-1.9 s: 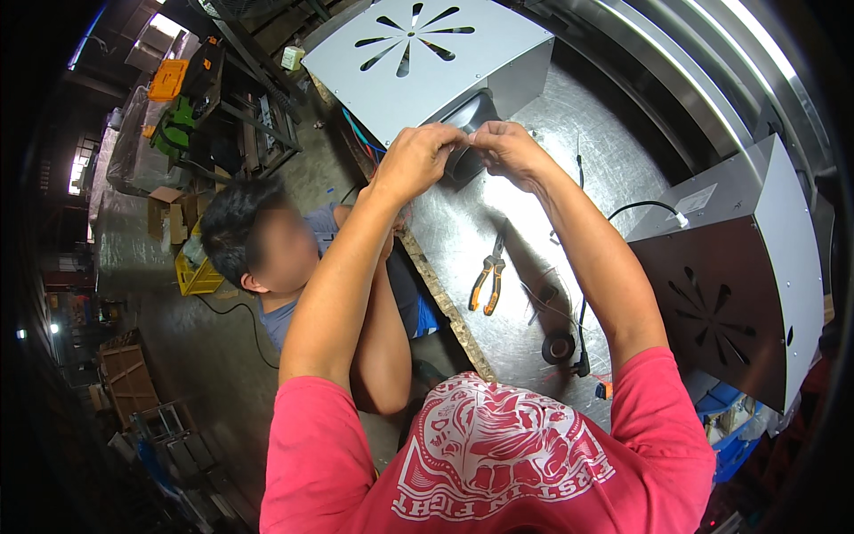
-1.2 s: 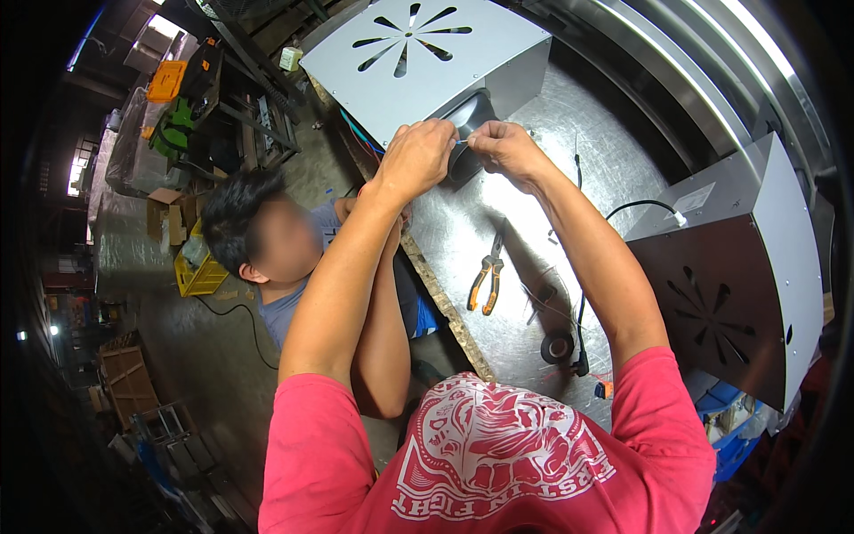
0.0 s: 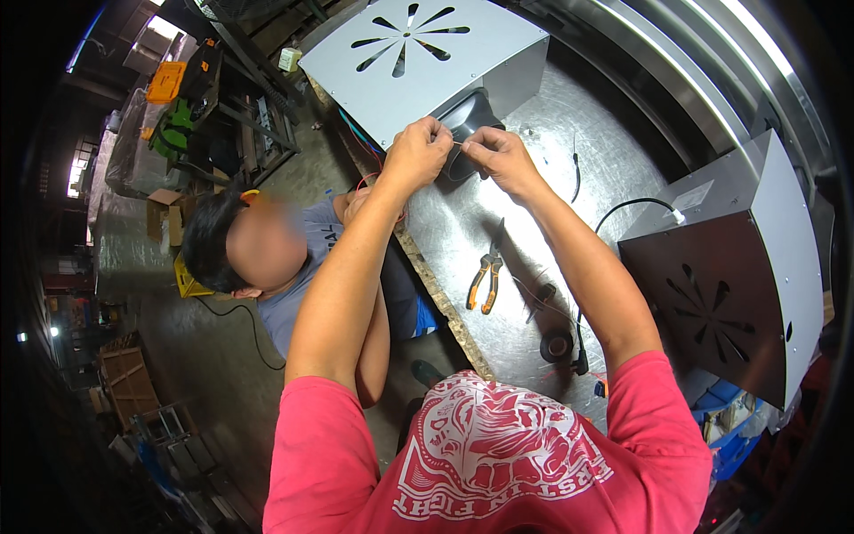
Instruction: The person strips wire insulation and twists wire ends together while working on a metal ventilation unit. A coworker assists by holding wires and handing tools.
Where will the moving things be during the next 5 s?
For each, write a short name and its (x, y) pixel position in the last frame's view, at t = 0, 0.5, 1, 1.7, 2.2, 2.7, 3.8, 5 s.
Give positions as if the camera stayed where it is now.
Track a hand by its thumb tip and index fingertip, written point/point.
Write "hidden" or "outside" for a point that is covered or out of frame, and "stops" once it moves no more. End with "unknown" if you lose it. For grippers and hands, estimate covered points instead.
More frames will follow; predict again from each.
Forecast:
blue electrical wire with stripped end: (454, 143) (453, 145) (450, 145) (451, 153) (455, 158) (455, 158) (430, 144) (401, 138)
thin white wire: (535, 296) (535, 296) (535, 296) (535, 296) (535, 296) (535, 296) (495, 264) (409, 217)
left hand: (449, 133)/(443, 138) (445, 135)/(439, 138) (444, 138)/(439, 139) (444, 145)/(437, 144) (446, 150)/(440, 149) (448, 147)/(442, 147) (423, 139)/(428, 139) (394, 137)/(395, 132)
right hand: (463, 146)/(464, 154) (474, 143)/(472, 147) (457, 140)/(461, 155) (471, 142)/(465, 164) (468, 151)/(471, 166) (467, 151)/(469, 162) (489, 199)/(487, 201) (404, 139)/(403, 139)

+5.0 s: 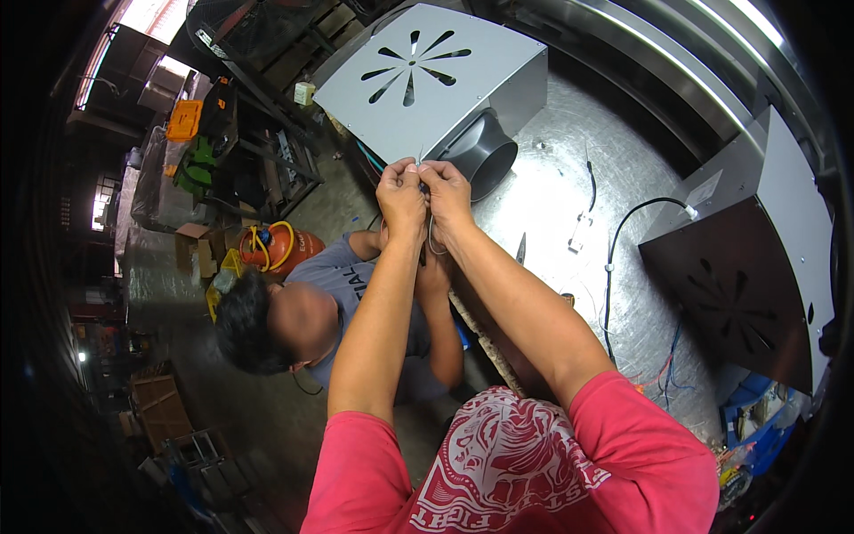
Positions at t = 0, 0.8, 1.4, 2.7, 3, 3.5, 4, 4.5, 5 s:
blue electrical wire with stripped end: (418, 164) (412, 186) (412, 165) (408, 174) (410, 174) (412, 172) (417, 174) stops
thin white wire: (431, 240) (431, 237) (428, 197) (426, 205) (427, 207) (428, 203) (432, 201) (434, 196) (462, 209)
left hand: (411, 164)/(412, 159) (399, 169)/(393, 156) (406, 171)/(410, 159) (405, 164)/(404, 178) (400, 165)/(409, 178) (408, 174)/(408, 161) (416, 163)/(405, 164) (417, 151)/(409, 151) (419, 168)/(412, 167)

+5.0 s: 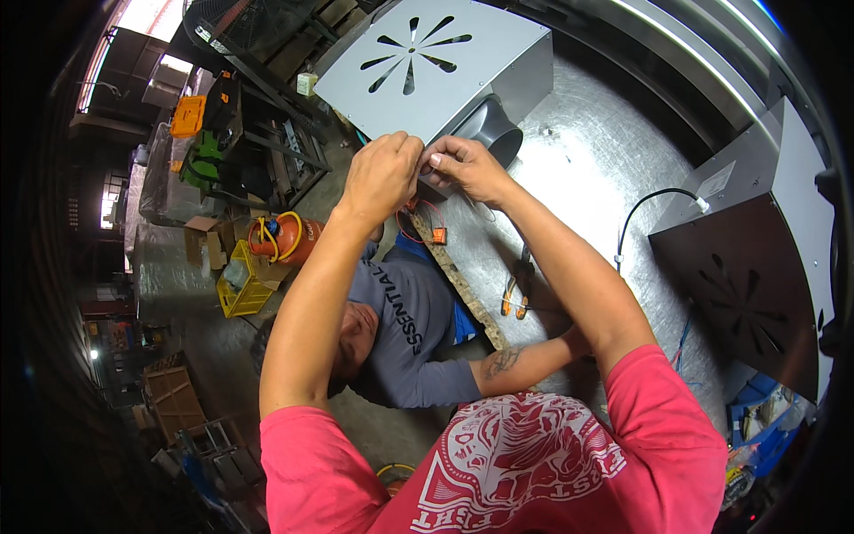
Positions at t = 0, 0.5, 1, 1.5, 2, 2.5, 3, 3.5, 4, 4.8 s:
thin white wire: (463, 200) (480, 215) (485, 219) (482, 226) (485, 229) (492, 229) (497, 225) (499, 229) (484, 231) (455, 221)
left hand: (419, 158)/(412, 157) (419, 139)/(405, 156) (421, 154)/(415, 152) (430, 133)/(413, 150) (429, 155)/(430, 145) (427, 144)/(412, 149) (427, 155)/(423, 151) (404, 117)/(407, 136) (421, 146)/(433, 128) (412, 146)/(418, 163)

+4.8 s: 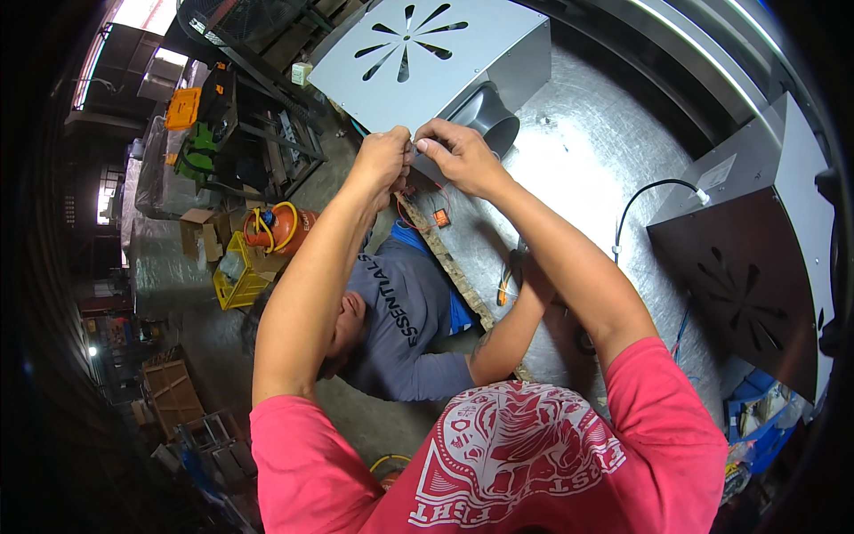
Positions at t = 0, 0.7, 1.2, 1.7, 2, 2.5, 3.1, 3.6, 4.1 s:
blue electrical wire with stripped end: (412, 152) (422, 150) (420, 158) (416, 162) (419, 161) (421, 161) (431, 158) stops
thin white wire: (450, 210) (472, 182) (468, 176) (470, 179) (469, 178) (471, 177) (471, 174) (469, 181) (468, 181)
left hand: (406, 134)/(412, 151) (419, 134)/(414, 132) (420, 122)/(411, 140) (414, 141)/(421, 127) (415, 144)/(428, 131) (419, 151)/(434, 134) (438, 142)/(431, 139) (432, 134)/(417, 135) (436, 129)/(428, 130)
right hand: (421, 143)/(420, 141) (428, 134)/(422, 144) (430, 132)/(425, 142) (432, 140)/(428, 150) (435, 138)/(430, 149) stops

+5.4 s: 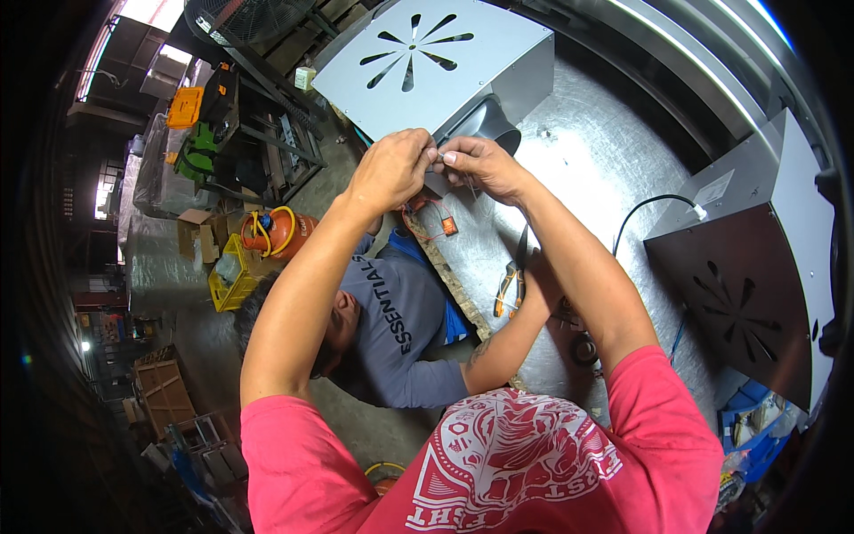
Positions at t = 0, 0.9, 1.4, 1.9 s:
blue electrical wire with stripped end: (434, 167) (450, 173) (412, 182) (387, 178)
thin white wire: (471, 190) (441, 214) (452, 198) (436, 202)
left hand: (431, 151)/(423, 151) (450, 171)/(435, 175) (445, 196)/(436, 199) (422, 186)/(419, 197)
right hand: (443, 155)/(435, 160) (444, 185)/(439, 179) (457, 210)/(458, 194) (482, 223)/(482, 216)

